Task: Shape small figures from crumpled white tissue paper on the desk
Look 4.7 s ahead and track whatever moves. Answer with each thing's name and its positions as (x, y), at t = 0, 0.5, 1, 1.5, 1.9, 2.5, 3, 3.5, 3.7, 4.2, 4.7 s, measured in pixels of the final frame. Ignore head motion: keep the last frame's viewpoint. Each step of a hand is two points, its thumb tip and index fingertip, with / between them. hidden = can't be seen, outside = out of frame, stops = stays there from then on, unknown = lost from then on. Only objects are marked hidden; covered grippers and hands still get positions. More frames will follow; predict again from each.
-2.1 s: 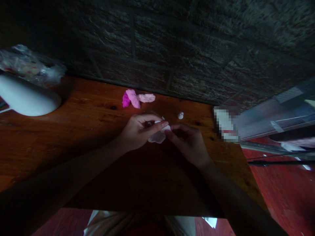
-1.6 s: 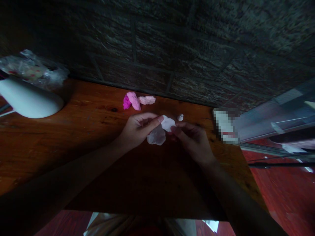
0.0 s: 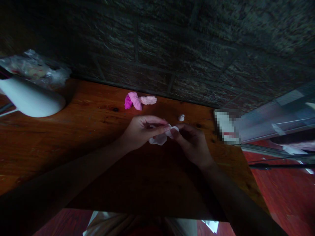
small white tissue piece: (171, 131) (171, 131) (170, 132) (170, 131) (169, 133) (173, 130) (186, 125) (174, 131) (172, 133) (170, 131) (171, 128)
left hand: (170, 130)/(169, 126) (171, 131)/(168, 129) (169, 131)/(169, 130) (171, 133)/(169, 138) (169, 135)/(168, 139) (170, 134)/(170, 137) (188, 107)/(173, 125) (173, 129)/(161, 138) (172, 130)/(163, 138) (169, 124)/(160, 135) (169, 128)/(162, 137)
right hand: (169, 130)/(168, 133) (170, 131)/(167, 131) (169, 131)/(168, 131) (172, 129)/(167, 128) (170, 131)/(164, 129) (172, 128)/(169, 128) (185, 119)/(177, 123) (180, 125)/(170, 132) (176, 126)/(169, 133) (175, 125)/(165, 130) (174, 124)/(166, 133)

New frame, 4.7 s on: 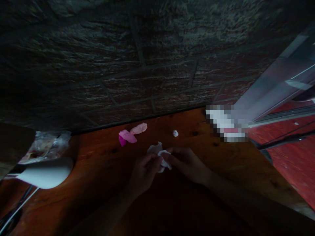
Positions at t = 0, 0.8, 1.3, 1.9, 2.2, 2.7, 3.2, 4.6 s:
left hand: (164, 158)/(161, 167) (167, 159)/(164, 167) (166, 160)/(165, 166) (166, 158)/(165, 163) (165, 158)/(165, 162) (164, 158)/(163, 164) (164, 157)/(162, 166) (160, 154)/(159, 160)

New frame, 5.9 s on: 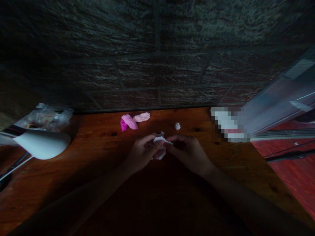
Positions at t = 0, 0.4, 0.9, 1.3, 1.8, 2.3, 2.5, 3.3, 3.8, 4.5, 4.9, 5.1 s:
small white tissue piece: (161, 142) (161, 142) (158, 136) (161, 137) (161, 139) (162, 141) (163, 140) (163, 141) (164, 140) (165, 141) (163, 141) (162, 139)
left hand: (164, 142)/(162, 145) (163, 141)/(163, 146) (155, 130)/(154, 133) (162, 141)/(160, 137) (162, 141)/(161, 143) (164, 142)/(163, 143) (163, 141)/(161, 142) (165, 143)/(164, 144) (163, 143)/(163, 143) (165, 145)/(164, 147) (163, 141)/(163, 144) (162, 140)/(162, 143)
right hand: (164, 145)/(161, 145) (164, 146)/(162, 146) (171, 138)/(170, 137) (168, 136)/(171, 134) (165, 144)/(165, 136) (165, 145)/(164, 139) (168, 142)/(167, 137) (168, 142)/(166, 137) (166, 143)/(164, 137) (165, 144)/(163, 136) (168, 139)/(167, 135) (164, 144)/(163, 138)

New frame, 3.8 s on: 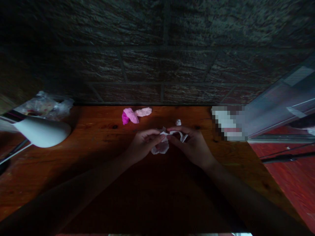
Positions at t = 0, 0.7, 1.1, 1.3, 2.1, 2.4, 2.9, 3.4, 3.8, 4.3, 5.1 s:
small white tissue piece: (166, 134) (166, 136) (164, 135) (164, 134) (154, 125) (150, 122) (163, 131) (164, 132) (164, 134) stops
left hand: (165, 137)/(164, 138) (167, 139)/(165, 142) (165, 136)/(164, 138) (164, 135)/(163, 137) (158, 126)/(157, 129) (153, 123)/(152, 128) (161, 133)/(163, 136) (162, 133)/(162, 132) (162, 134)/(163, 134) (163, 136)/(164, 133) (165, 138)/(164, 134)
right hand: (167, 138)/(165, 132) (167, 138)/(165, 131) (170, 134)/(169, 129) (166, 138)/(165, 132) (169, 126)/(165, 127) (157, 136)/(153, 131) (166, 132)/(164, 130) (167, 133)/(165, 132) (165, 133)/(164, 133) (165, 133)/(164, 133) (166, 136)/(165, 133)

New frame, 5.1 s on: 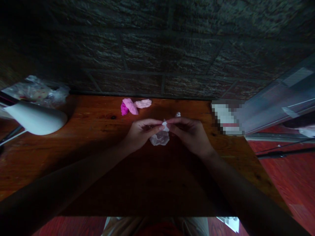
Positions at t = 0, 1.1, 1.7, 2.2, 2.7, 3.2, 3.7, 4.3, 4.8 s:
small white tissue piece: (165, 127) (165, 124) (164, 124) (164, 125) (164, 126) (163, 129) (163, 131) (164, 128) (169, 118)
left hand: (165, 129)/(164, 126) (163, 124)/(161, 128) (162, 124)/(162, 128) (162, 126)/(164, 128) (162, 125)/(161, 130) (162, 129)/(167, 125) (162, 127)/(165, 126) (164, 126)/(163, 123) (169, 115)/(170, 116)
right hand: (166, 127)/(165, 124) (167, 125)/(166, 121) (166, 125)/(166, 122) (166, 125)/(166, 123) (165, 128)/(165, 124) (165, 130)/(167, 118) (164, 130)/(166, 121) (168, 126)/(170, 119) (177, 119)/(176, 110)

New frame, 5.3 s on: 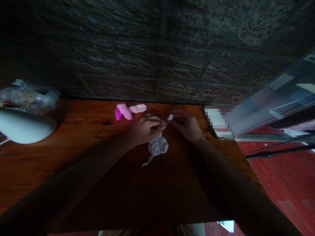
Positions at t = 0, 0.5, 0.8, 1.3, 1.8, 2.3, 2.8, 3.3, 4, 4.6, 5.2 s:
small white tissue piece: (164, 123) (160, 126) (160, 125) (160, 125) (162, 124) (163, 122) (163, 122) (163, 122) (168, 118) (178, 117) (178, 117)
small white tissue ball: (170, 117) (164, 120) (164, 120) (164, 122) (164, 121) (164, 121) (165, 121) (164, 121) (169, 116) (179, 116) (179, 116)
large white tissue sheet: (158, 144) (158, 144) (158, 144) (158, 144) (158, 144) (158, 144) (158, 144) (158, 144) (158, 144) (156, 143) (152, 133)
left hand: (164, 126)/(164, 127) (164, 129)/(165, 129) (163, 128)/(163, 128) (163, 127)/(162, 128) (162, 126)/(161, 128) (156, 120)/(156, 124) (156, 124)/(157, 129) (157, 124)/(156, 129) (156, 124)/(157, 128) (160, 132)/(155, 130) (152, 126)/(147, 125)
right hand: (169, 121)/(170, 112) (164, 124)/(164, 115) (164, 125)/(164, 115) (165, 126)/(163, 118) (166, 128)/(165, 119) (163, 125)/(162, 120) (163, 125)/(163, 123) (164, 127)/(163, 121) (170, 121)/(171, 111) (182, 119)/(186, 110) (158, 137)/(156, 132)

